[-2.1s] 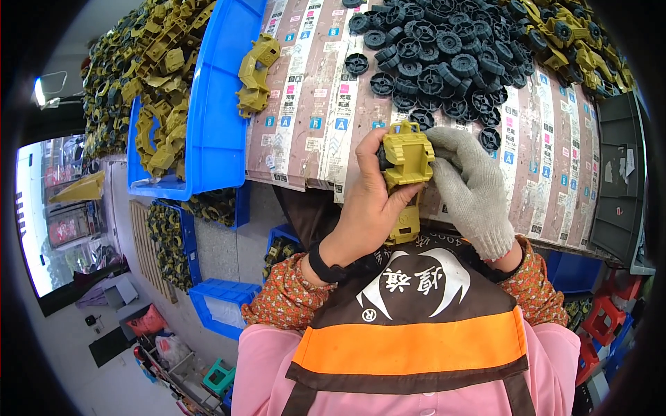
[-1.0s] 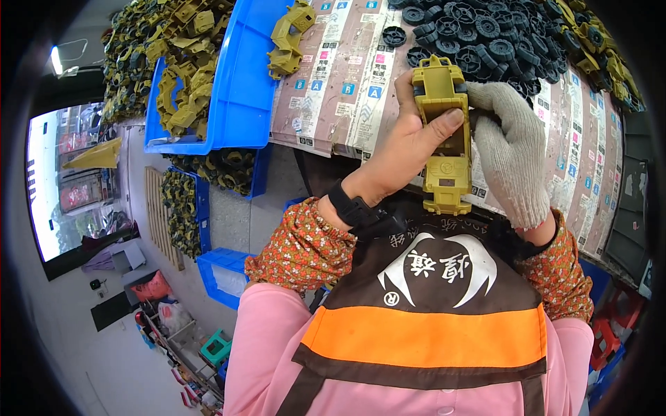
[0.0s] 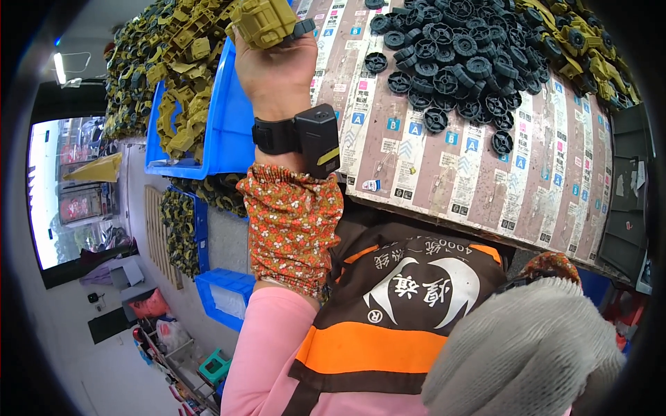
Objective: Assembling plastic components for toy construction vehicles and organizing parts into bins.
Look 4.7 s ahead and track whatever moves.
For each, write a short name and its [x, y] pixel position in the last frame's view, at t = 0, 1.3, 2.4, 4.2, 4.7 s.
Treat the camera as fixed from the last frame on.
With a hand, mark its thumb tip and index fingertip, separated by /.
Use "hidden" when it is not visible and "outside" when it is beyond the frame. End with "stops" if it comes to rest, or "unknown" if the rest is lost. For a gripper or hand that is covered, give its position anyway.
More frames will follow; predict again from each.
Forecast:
yellow toy truck body: [264, 19] [362, 35] [400, 51] [363, 44] [354, 49]
left hand: [238, 21]/[244, 6] [319, 25]/[346, 19] [367, 33]/[356, 41] [323, 28]/[348, 19] [317, 38]/[339, 27]
right hand: outside/[546, 300] [395, 184]/[371, 160] [392, 180]/[394, 167] [371, 183]/[374, 150] [385, 159]/[396, 136]

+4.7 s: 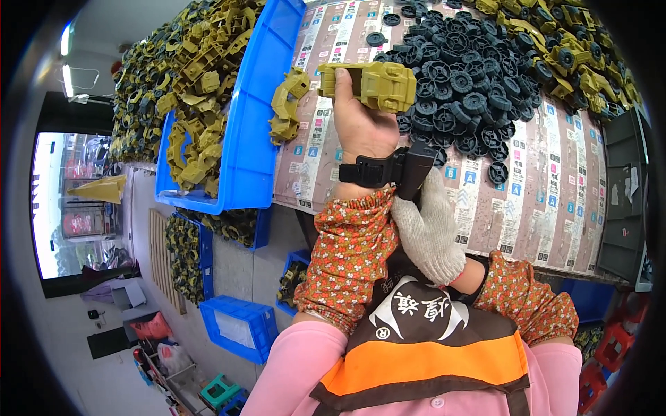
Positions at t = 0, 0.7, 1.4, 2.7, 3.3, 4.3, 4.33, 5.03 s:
yellow toy truck body: [369, 84] [330, 95] [376, 208] [431, 242] [459, 201] [382, 163] [381, 163] [389, 160]
black toy wheel: hidden [367, 113] [396, 181] hidden [490, 163] [383, 120] [383, 120] hidden
black toy wheel: hidden hidden hidden [434, 187] [422, 199] [433, 186] [432, 188] hidden
left hand: [335, 72]/[356, 62] [295, 86]/[314, 73] [374, 196]/[378, 176] [450, 227]/[443, 164] [407, 193]/[421, 157] [398, 172]/[395, 144] [398, 172]/[393, 144] [399, 176]/[381, 149]
right hand: [398, 193]/[408, 170] [408, 210]/[395, 178] [542, 182]/[540, 169] [444, 193]/[433, 173] [518, 154]/[510, 137] [440, 199]/[439, 174] [440, 201]/[438, 175] [441, 214]/[432, 186]

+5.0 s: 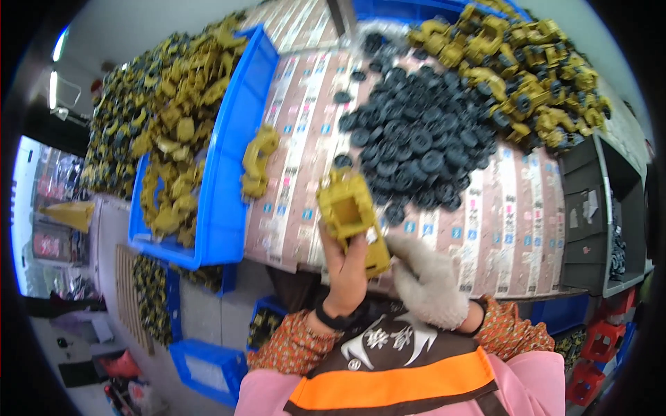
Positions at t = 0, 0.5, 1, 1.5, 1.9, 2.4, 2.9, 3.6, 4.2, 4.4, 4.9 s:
yellow toy truck body: [352, 220] [399, 173] [567, 51] hidden hidden hidden hidden hidden hidden hidden hidden
yellow toy truck body: hidden hidden hidden hidden hidden hidden hidden hidden hidden [205, 170] [185, 139]
pile of yellow wheeled toy trucks: [520, 78] [520, 78] [520, 78] [526, 63] [529, 71] [526, 71] [518, 69] [493, 62] stops
left hand: [361, 234]/[345, 209] [410, 211]/[389, 171] [293, 225]/[294, 198] [238, 243]/[239, 223] [261, 256]/[263, 240] [243, 286]/[241, 268] [234, 290]/[229, 272] [164, 195]/[158, 180] [217, 200]/[204, 171] [216, 192]/[210, 170] [206, 154]/[205, 121]
right hand: [400, 266]/[391, 242] [399, 237]/[418, 188] [566, 61]/[556, 65] [512, 97]/[516, 68] [515, 77]/[529, 60] [530, 73]/[538, 57] [543, 75]/[552, 61] [529, 81]/[529, 64] [516, 210]/[516, 182] [517, 217]/[514, 192] [512, 209]/[500, 178]

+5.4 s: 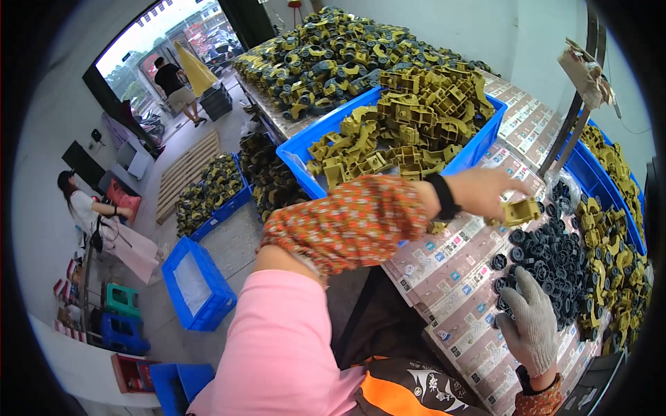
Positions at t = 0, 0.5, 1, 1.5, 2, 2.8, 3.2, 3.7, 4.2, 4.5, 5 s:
blue plastic bin with paper liner: [395, 151] [395, 151] [398, 157] [392, 116] [413, 106] [444, 98] [429, 65] [439, 53] [379, 66] [373, 90] [412, 90]
yellow toy truck body: [517, 213] [514, 183] [514, 183] [514, 183] [514, 183] [514, 183] hidden hidden hidden hidden hidden
yellow toy truck body: hidden hidden hidden hidden hidden hidden [368, 163] [371, 160] [397, 179] [424, 194] hidden
yellow toy truck body: hidden hidden hidden hidden hidden hidden hidden hidden [430, 141] [418, 165] [397, 169]
left hand: [499, 216]/[521, 193] [289, 143]/[282, 146] [303, 143]/[290, 130] [326, 61]/[300, 22] [469, 65]/[485, 22] [581, 121]/[613, 115] [592, 86]/[623, 90] [532, 43]/[561, 39] [309, 4]/outside [280, 35]/[260, 35] [309, 65]/[288, 61]
right hand: [510, 318]/[514, 291] [435, 203]/[445, 196] [427, 207]/[440, 201] [429, 201]/[430, 189] [407, 205]/[408, 196] [406, 180]/[406, 170] [389, 162]/[388, 152] [395, 166]/[392, 155] [420, 158]/[412, 148] [456, 133]/[446, 133] [403, 204]/[394, 178]

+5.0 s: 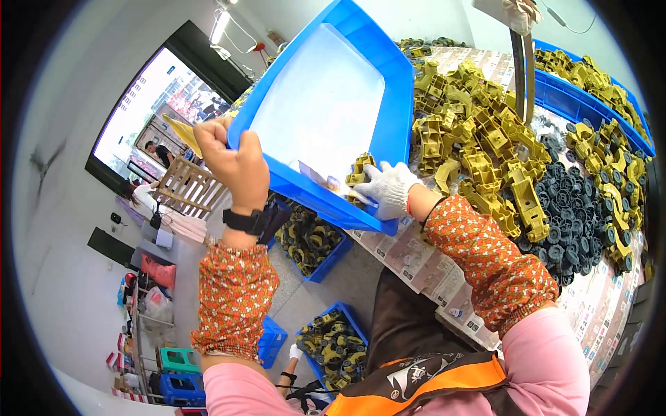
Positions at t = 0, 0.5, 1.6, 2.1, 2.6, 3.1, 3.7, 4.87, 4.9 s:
blue plastic bin with paper liner: [325, 114] [310, 155] [314, 245] [322, 226] [278, 297] [297, 345] [298, 350] [277, 366] [279, 364]
yellow toy truck body: [360, 178] [417, 224] hidden hidden hidden hidden hidden hidden hidden
left hand: [240, 134]/[222, 139] [224, 198]/[211, 206] [284, 308]/[282, 304] [348, 264]/[364, 254] [323, 332]/[329, 327] [334, 362]/[342, 356] [334, 367]/[340, 361] [310, 383]/[316, 381] [311, 381]/[317, 379]
right hand: [378, 206]/[364, 186] [448, 147]/[436, 126] [385, 184]/[387, 184] [385, 188]/[379, 185] [321, 269]/[319, 262] [322, 314]/[318, 307] [331, 328]/[317, 315] [329, 351]/[314, 332] [329, 349]/[315, 329]

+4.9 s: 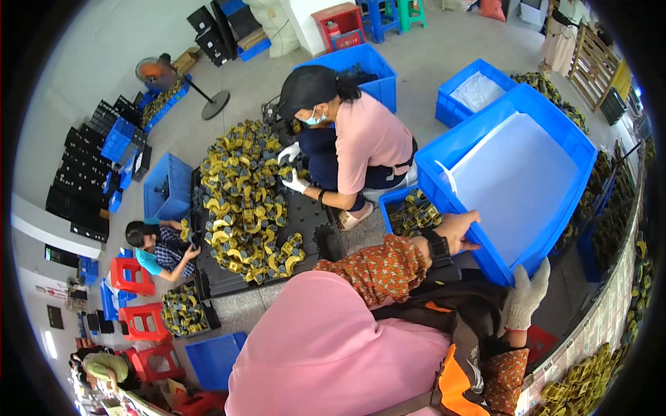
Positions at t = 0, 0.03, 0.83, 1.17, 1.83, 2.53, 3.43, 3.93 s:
blue plastic bin with paper liner: [508, 182] [508, 184] [516, 156] [510, 100] [494, 82] [489, 85] stops
left hand: [480, 216]/[476, 219] [481, 218]/[477, 220] [476, 197]/[474, 200] [476, 125]/[474, 130] [472, 87]/[465, 92] [472, 104]/[465, 106] [464, 113]/[452, 120] [438, 204]/[433, 202]
right hand: [523, 268]/[541, 254] [524, 269]/[542, 256] [528, 241]/[546, 225] [546, 295]/[558, 287] [526, 301]/[528, 300] [510, 295]/[511, 293] [506, 304]/[506, 302] [511, 332]/[516, 324]

